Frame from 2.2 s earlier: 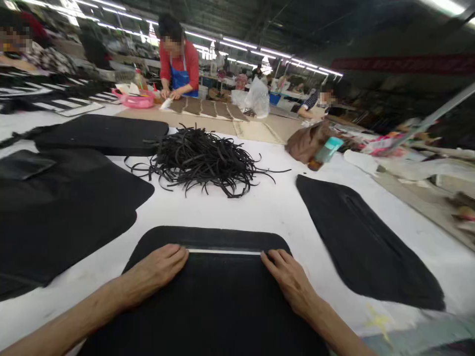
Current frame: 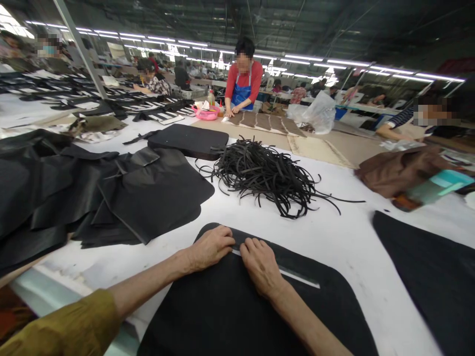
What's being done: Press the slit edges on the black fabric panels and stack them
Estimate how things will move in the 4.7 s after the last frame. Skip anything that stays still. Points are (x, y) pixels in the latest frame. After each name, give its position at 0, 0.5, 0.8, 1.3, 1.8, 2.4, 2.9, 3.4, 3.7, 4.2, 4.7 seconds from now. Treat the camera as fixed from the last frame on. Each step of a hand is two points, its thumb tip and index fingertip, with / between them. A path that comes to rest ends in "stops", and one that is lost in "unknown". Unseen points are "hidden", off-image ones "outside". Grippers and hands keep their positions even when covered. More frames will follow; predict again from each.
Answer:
black fabric panel with slit: (249, 302) (252, 301) (252, 303) (255, 303) (259, 305) (258, 304) (260, 303) (260, 302) (259, 302) (264, 304) (263, 303)
left hand: (232, 247)/(235, 248) (233, 244)/(235, 246) (234, 243)/(235, 247) (238, 245)/(238, 248) (241, 245)/(245, 247) (242, 243)/(241, 248) (242, 240)/(241, 246) (238, 239)/(238, 243) (240, 238)/(243, 240) (246, 256)/(251, 254) (253, 270)/(278, 260)
right hand: (248, 252)/(244, 255) (245, 251)/(245, 248) (255, 251)/(253, 253) (263, 254)/(260, 255) (284, 266)/(283, 270) (289, 266)/(289, 270) (291, 261)/(290, 268) (293, 260)/(291, 265) (291, 261)/(289, 264) stops

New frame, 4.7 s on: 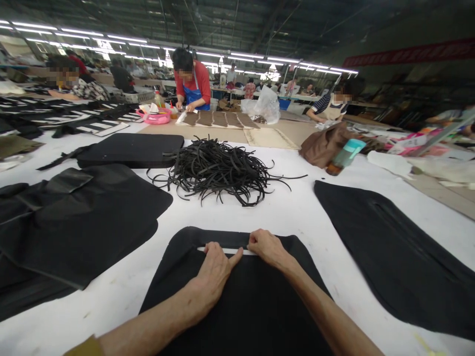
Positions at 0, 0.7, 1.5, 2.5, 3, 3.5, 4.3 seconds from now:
black fabric panel with slit: (232, 297) (221, 302) (223, 301) (229, 298) (234, 296) (237, 297) (237, 294)
left hand: (218, 269)/(241, 250) (174, 259)/(193, 248) (213, 269)/(230, 252) (223, 277)/(237, 248) (231, 278)/(239, 257) (245, 265)/(259, 249) (246, 271)/(265, 246)
right hand: (254, 246)/(250, 248) (249, 248)/(248, 252) (251, 250)/(245, 242) (264, 246)/(263, 247) (267, 247)/(264, 245) (266, 248)/(267, 243) (274, 247)/(275, 243)

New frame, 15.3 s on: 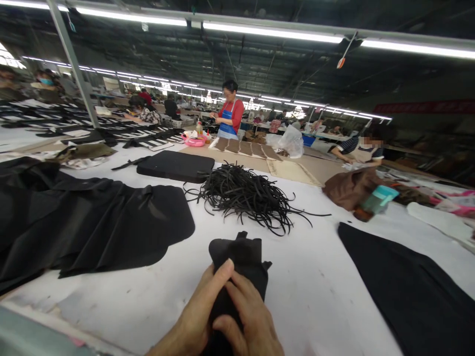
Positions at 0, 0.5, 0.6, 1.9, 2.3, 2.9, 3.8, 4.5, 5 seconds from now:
black fabric panel with slit: (237, 287) (231, 297) (231, 298) (241, 289) (238, 299) (230, 286) (233, 278) (225, 291) (227, 289)
left hand: (229, 262)/(233, 261) (214, 257)/(225, 262) (215, 256)/(225, 261) (215, 231)/(223, 238) (208, 233)/(218, 240) (211, 244)/(221, 251) (210, 261)/(218, 260) (204, 246)/(208, 242) (197, 245)/(201, 239)
right hand: (216, 319)/(223, 279) (244, 290)/(239, 287) (243, 290)/(241, 283) unknown

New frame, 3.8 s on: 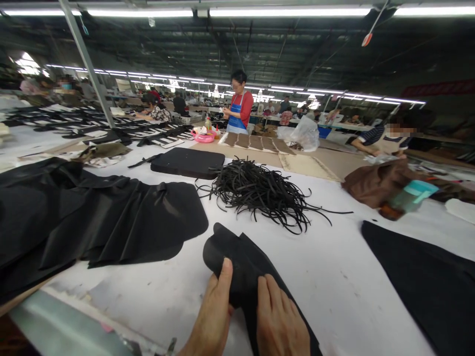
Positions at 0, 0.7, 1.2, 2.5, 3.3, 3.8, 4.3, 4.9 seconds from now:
black fabric panel with slit: (251, 277) (243, 290) (244, 288) (233, 291) (247, 335) (247, 326) (243, 298) (248, 301)
left hand: (227, 260)/(234, 258) (220, 243)/(223, 239) (212, 242)/(216, 236) (231, 301)/(220, 315) (217, 326)/(226, 302) (244, 285)/(249, 272) (238, 265)/(232, 247) (250, 261)/(250, 273)
right hand: (268, 301)/(255, 276) (269, 329)/(268, 305) outside/(279, 343) (255, 326)/(249, 306) (303, 316)/(319, 348) (291, 331)/(270, 293) (254, 331)/(246, 303) (256, 296)/(251, 282)

